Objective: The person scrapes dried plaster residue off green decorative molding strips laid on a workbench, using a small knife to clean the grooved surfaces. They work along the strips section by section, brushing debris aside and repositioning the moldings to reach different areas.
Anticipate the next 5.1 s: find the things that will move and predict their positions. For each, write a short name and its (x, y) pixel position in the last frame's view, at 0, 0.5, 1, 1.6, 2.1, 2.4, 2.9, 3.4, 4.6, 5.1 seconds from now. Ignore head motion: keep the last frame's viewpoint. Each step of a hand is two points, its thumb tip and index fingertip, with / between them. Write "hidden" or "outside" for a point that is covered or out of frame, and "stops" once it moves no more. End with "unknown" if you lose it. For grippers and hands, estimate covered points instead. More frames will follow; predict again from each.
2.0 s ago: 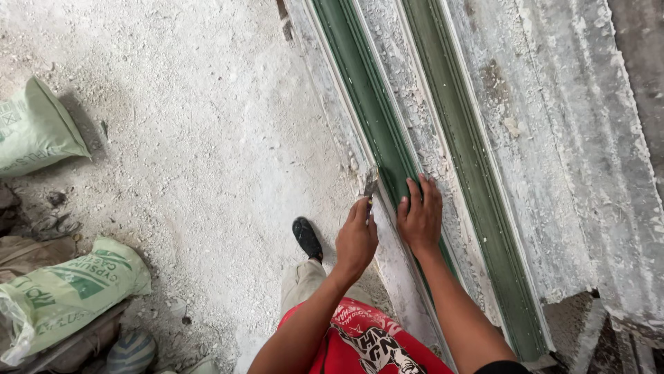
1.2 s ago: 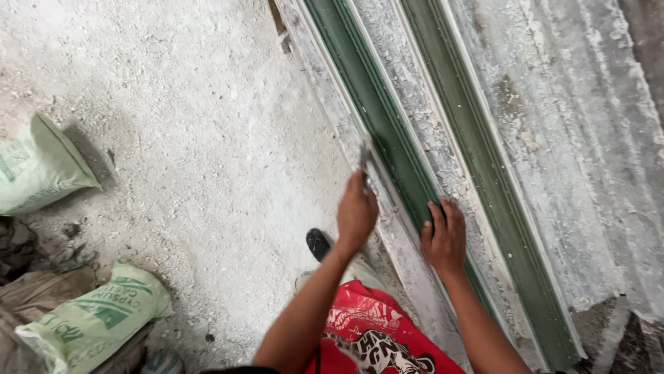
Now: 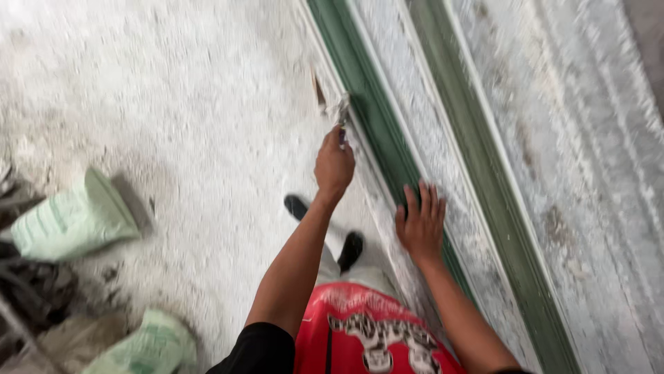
putty knife with purple handle: (341, 114) (313, 44) outside outside outside outside outside outside outside outside
left hand: (347, 140)/(341, 122) (318, 73)/(312, 55) (296, 29)/(289, 11) (283, 12)/outside outside outside outside outside outside outside
right hand: (401, 206)/(409, 186) (375, 133)/(384, 109) (361, 119)/(379, 94) (366, 125)/(381, 101) outside outside outside outside outside outside

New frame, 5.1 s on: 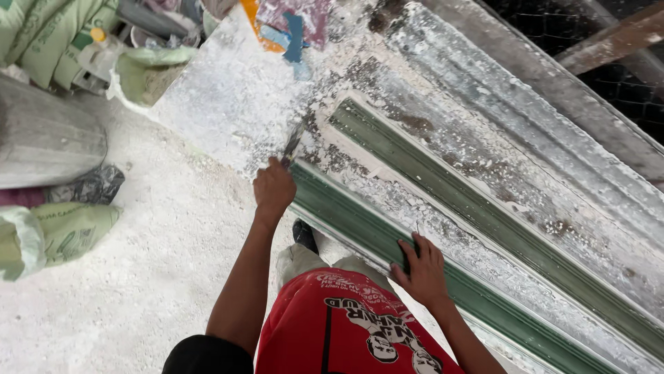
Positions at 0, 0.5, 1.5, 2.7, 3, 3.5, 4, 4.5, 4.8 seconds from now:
putty knife with purple handle: (292, 148) (426, 199) (481, 241) (456, 191) (435, 172) (429, 162) (414, 163) (442, 201) (444, 196)
left hand: (288, 171)/(277, 167) (423, 234)/(417, 228) (334, 118)/(322, 121) (437, 189)/(439, 182) (414, 173)/(411, 174) (417, 167)/(412, 145) (406, 170)/(405, 162) (429, 189)/(428, 188) (441, 193)/(434, 182)
right hand: (394, 265)/(402, 242) (433, 238)/(421, 221) (473, 254)/(473, 244) (462, 200)/(452, 185) (431, 176)/(421, 165) (433, 174)/(430, 159) (485, 278)/(496, 272) (506, 306)/(526, 307) (502, 304)/(523, 304)

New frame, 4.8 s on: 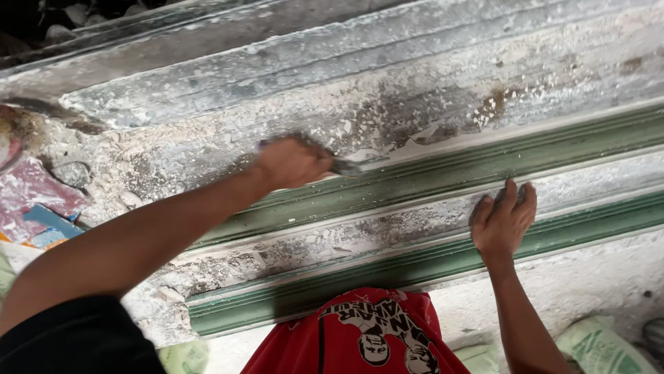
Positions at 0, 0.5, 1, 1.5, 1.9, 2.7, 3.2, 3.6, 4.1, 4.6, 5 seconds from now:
putty knife with purple handle: (338, 166) (401, 143) (446, 137) (489, 124) (440, 130) (597, 94) (642, 88) outside outside outside outside
left hand: (329, 171)/(317, 159) (388, 148)/(377, 140) (419, 142)/(426, 136) (471, 126)/(463, 123) (442, 133)/(445, 121) (590, 95)/(574, 92) (632, 90)/(618, 86) outside/(646, 73) outside outside outside
right hand: (489, 199)/(512, 181) (486, 197)/(506, 179) (485, 198)/(506, 180) (473, 199)/(497, 182) (489, 213)/(510, 189) outside (651, 168)/outside outside outside outside outside

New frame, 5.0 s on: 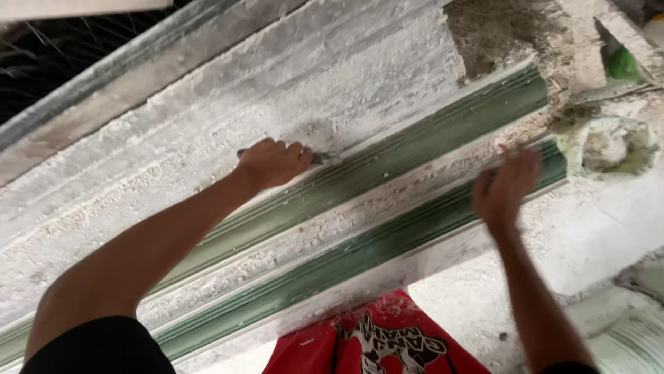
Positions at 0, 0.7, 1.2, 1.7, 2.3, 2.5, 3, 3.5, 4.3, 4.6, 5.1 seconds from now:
putty knife with purple handle: (315, 158) (482, 83) (425, 97) (256, 281) outside outside outside (17, 353) outside outside outside
left hand: (302, 166)/(309, 152) (469, 77)/(461, 77) (422, 113)/(412, 104) (271, 299)/(257, 286) outside outside outside (47, 348)/(32, 350) outside outside outside
right hand: (482, 167)/(493, 147) (497, 156)/(508, 134) (504, 151)/(507, 131) (476, 164)/(476, 147) (234, 359)/(220, 363) (212, 367)/(202, 369) (137, 339)/(153, 331) (69, 308)/(52, 278) (93, 300)/(79, 272) (104, 293)/(89, 266) (13, 332)/outside

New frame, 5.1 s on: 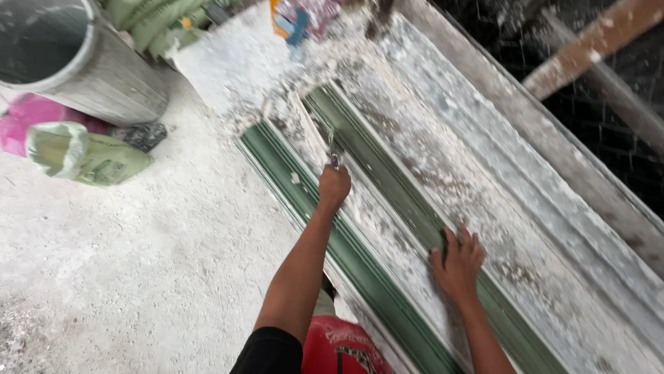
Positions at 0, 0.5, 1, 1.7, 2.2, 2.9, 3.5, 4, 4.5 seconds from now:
putty knife with purple handle: (333, 151) (313, 126) (328, 156) (334, 269) (390, 244) outside outside outside outside
left hand: (346, 164)/(337, 171) (324, 127)/(316, 133) (335, 153)/(329, 156) (330, 282)/(326, 270) (366, 247)/(374, 248) outside/(471, 373) outside outside outside
right hand: (435, 252)/(449, 231) (418, 228)/(430, 210) (419, 227)/(430, 209) (442, 311)/(451, 296) outside outside outside outside outside

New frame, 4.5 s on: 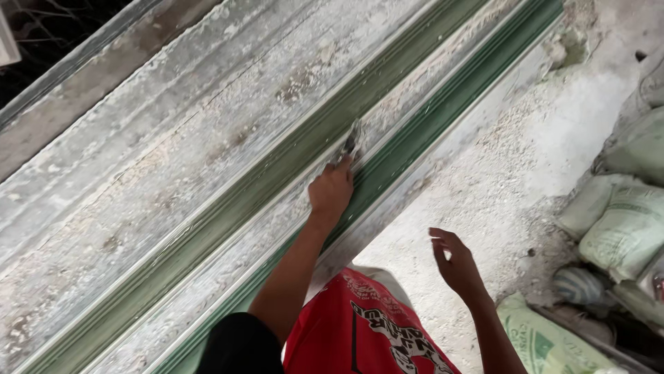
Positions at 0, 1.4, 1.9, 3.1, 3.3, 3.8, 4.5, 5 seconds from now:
putty knife with purple handle: (351, 142) (364, 154) (345, 153) (370, 120) (414, 88) (435, 64) (486, 37) (351, 130)
dark green molding strip: (373, 177) (373, 177) (373, 177) (390, 162) (390, 167) (393, 163) (396, 159) (380, 172)
olive green molding strip: (280, 166) (305, 142) (299, 136) stops
left hand: (345, 175)/(345, 161) (375, 175)/(372, 161) (345, 187)/(345, 162) (373, 134)/(374, 121) (404, 110)/(409, 94) (432, 81)/(436, 66) (475, 67)/(475, 44) (358, 150)/(349, 139)
right hand: (436, 243)/(433, 230) outside outside (522, 13)/(513, 27) (521, 14)/(511, 32) (518, 18)/(512, 36) (518, 22)/(512, 37) (521, 16)/(516, 35)

